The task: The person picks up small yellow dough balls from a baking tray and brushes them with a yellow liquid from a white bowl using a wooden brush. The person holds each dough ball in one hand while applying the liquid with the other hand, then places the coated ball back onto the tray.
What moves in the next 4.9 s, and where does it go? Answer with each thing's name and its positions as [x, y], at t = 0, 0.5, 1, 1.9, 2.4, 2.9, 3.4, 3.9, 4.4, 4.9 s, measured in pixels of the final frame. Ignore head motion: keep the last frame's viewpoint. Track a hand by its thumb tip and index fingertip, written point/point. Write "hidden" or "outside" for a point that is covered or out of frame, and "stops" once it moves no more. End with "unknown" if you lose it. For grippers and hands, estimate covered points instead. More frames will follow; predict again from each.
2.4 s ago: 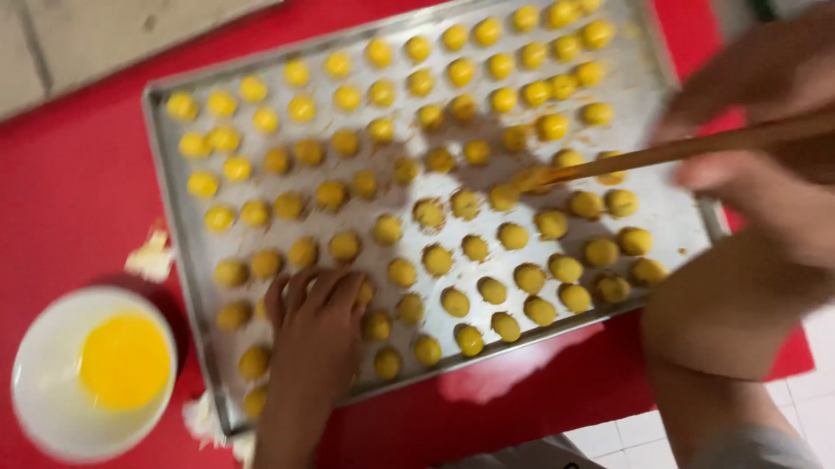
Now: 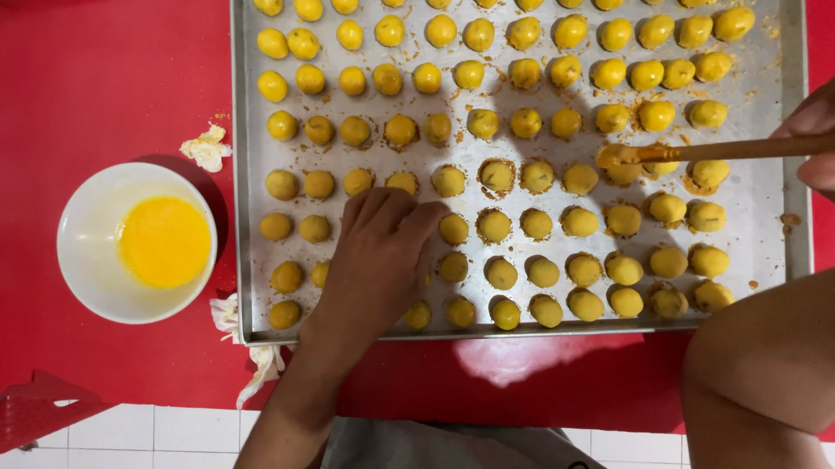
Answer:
wooden brush: [737, 149] [741, 159] [708, 177] [572, 251] [567, 250] [601, 219] [582, 239] [570, 253] [572, 250] [581, 245]
small yellow dough ball: [453, 229] [455, 223] [459, 215] [457, 241] [461, 246] [506, 220] [491, 237] [466, 243] [479, 247] [484, 248]
left hand: [425, 232]/[442, 213] [437, 232]/[444, 230] [461, 227]/[464, 190] [450, 270]/[460, 206] [460, 273]/[454, 224] [456, 233]/[455, 209] [498, 274]/[486, 207] [474, 268]/[460, 226] [465, 267]/[472, 232] [441, 256]/[481, 209]
right hand: [786, 181]/[771, 140] [788, 178]/[775, 165] unknown

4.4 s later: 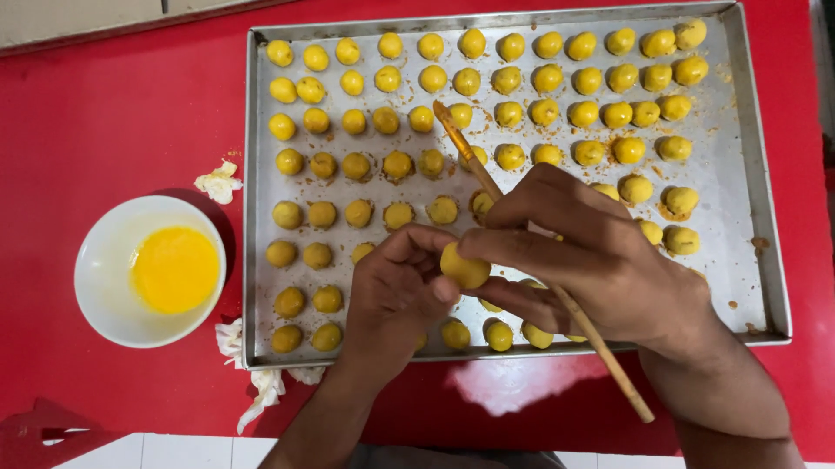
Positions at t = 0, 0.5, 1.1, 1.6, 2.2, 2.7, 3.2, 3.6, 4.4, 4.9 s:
wooden brush: [541, 262] [550, 258] [550, 262] [554, 265] [588, 241] [606, 229] [451, 216] [208, 266] [161, 317] [158, 312]
small yellow dough ball: [465, 264] [469, 266] [470, 265] [470, 269] [451, 239] [432, 246] [271, 309] [253, 344] [209, 365] [215, 363]
left hand: [451, 280]/[458, 251] [429, 270]/[466, 231] [443, 269]/[468, 244] [449, 277]/[484, 255] [454, 266]/[447, 216] [429, 263]/[427, 223] [274, 330]/[265, 289] [255, 363]/[252, 323] [194, 391]/[225, 338] [204, 388]/[226, 340]
right hand: [467, 284]/[470, 246] [467, 302]/[460, 231] [461, 306]/[461, 236] [472, 298]/[473, 248] [486, 274]/[499, 217] [551, 213]/[560, 226] [463, 223]/[495, 219] [216, 266]/[179, 288] [165, 297]/[137, 339] [162, 293]/[132, 335]

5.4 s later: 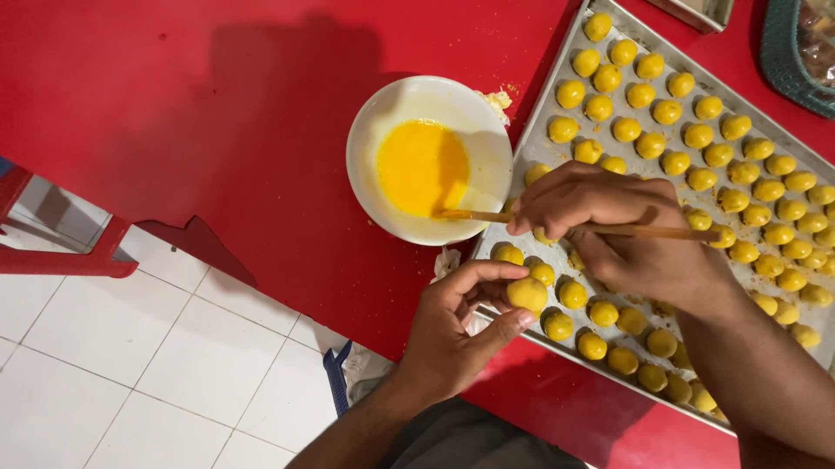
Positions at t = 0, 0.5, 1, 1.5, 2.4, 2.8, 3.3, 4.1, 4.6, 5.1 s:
wooden brush: [581, 225] [622, 180] [620, 163] [618, 156] [762, 238] outside outside outside outside outside
small yellow dough ball: [527, 294] [524, 291] [526, 290] [526, 282] [535, 276] [623, 295] outside outside outside outside
left hand: [531, 316]/[528, 274] [527, 313]/[528, 275] [527, 311]/[527, 271] [527, 304]/[523, 264] [535, 297]/[524, 257] [632, 319]/[606, 272] outside outside outside outside
right hand: [561, 218]/[547, 237] [576, 187]/[589, 189] [578, 173]/[609, 167] [628, 155]/[644, 160] [779, 218]/[787, 250] outside outside outside outside outside

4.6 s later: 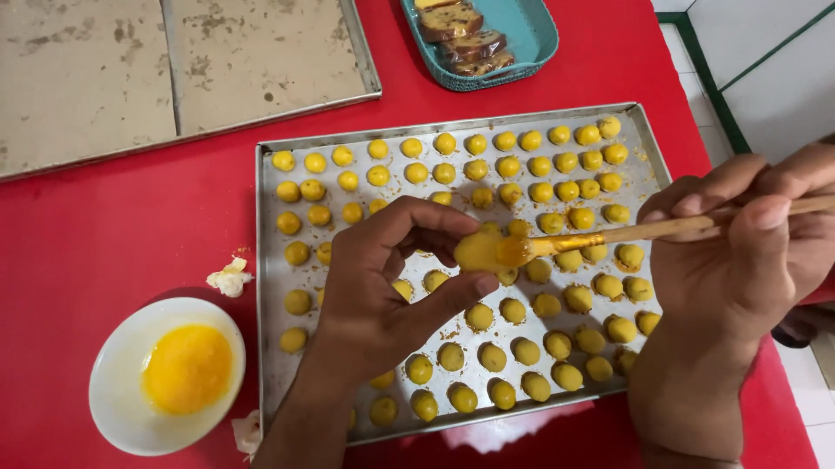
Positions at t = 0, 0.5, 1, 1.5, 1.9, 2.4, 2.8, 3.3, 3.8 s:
wooden brush: [685, 225] [687, 226] [689, 236] [684, 246] [686, 248] [681, 258] [683, 261] [671, 267] [672, 270]
small yellow dough ball: [481, 254] [478, 244] [484, 240] [467, 230] [480, 235] [467, 230] [471, 229] [476, 233] [467, 225]
left hand: [494, 280]/[474, 232] [487, 274]/[465, 224] [502, 266]/[473, 224] [477, 261]/[444, 218] [492, 267]/[462, 222] [473, 263]/[442, 218] [480, 262]/[446, 221] [484, 270]/[450, 224] [477, 260]/[441, 216]
right hand: [774, 200]/[769, 197] [752, 212]/[769, 207] [772, 228]/[785, 224] [746, 238]/[769, 232] [774, 248]/[773, 254] [754, 260]/[763, 264] [741, 265]/[754, 272] [756, 282]/[768, 286] [710, 271]/[734, 284]

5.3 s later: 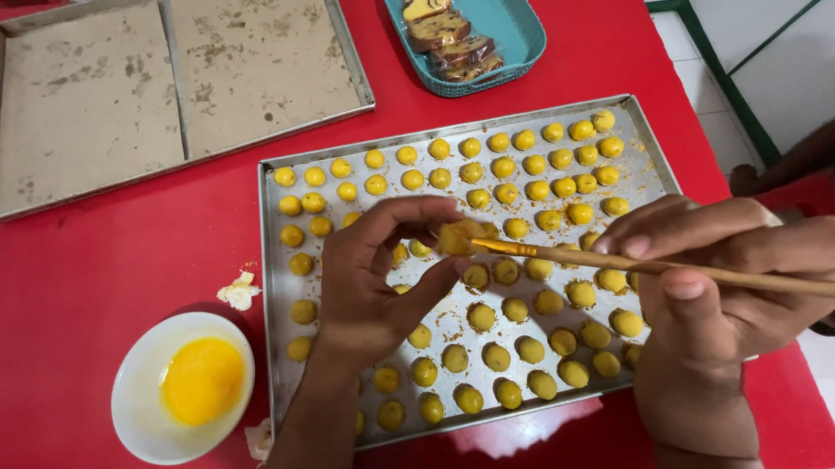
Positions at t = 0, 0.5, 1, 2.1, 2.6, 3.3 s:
wooden brush: [646, 266] [658, 251] [641, 295] [636, 295] [646, 268] [646, 285]
small yellow dough ball: [459, 238] [448, 242] [438, 227] [448, 240] [469, 258] [445, 236]
left hand: [467, 259]/[451, 211] [452, 262]/[425, 211] [439, 249]/[413, 212] [443, 255]/[427, 217] [461, 274]/[452, 232] [440, 252]/[428, 215]
right hand: [688, 274]/[701, 297] [716, 260]/[730, 271] [642, 316]/[706, 303] [637, 315]/[650, 313] [708, 304]/[720, 306] [673, 311]/[700, 303]

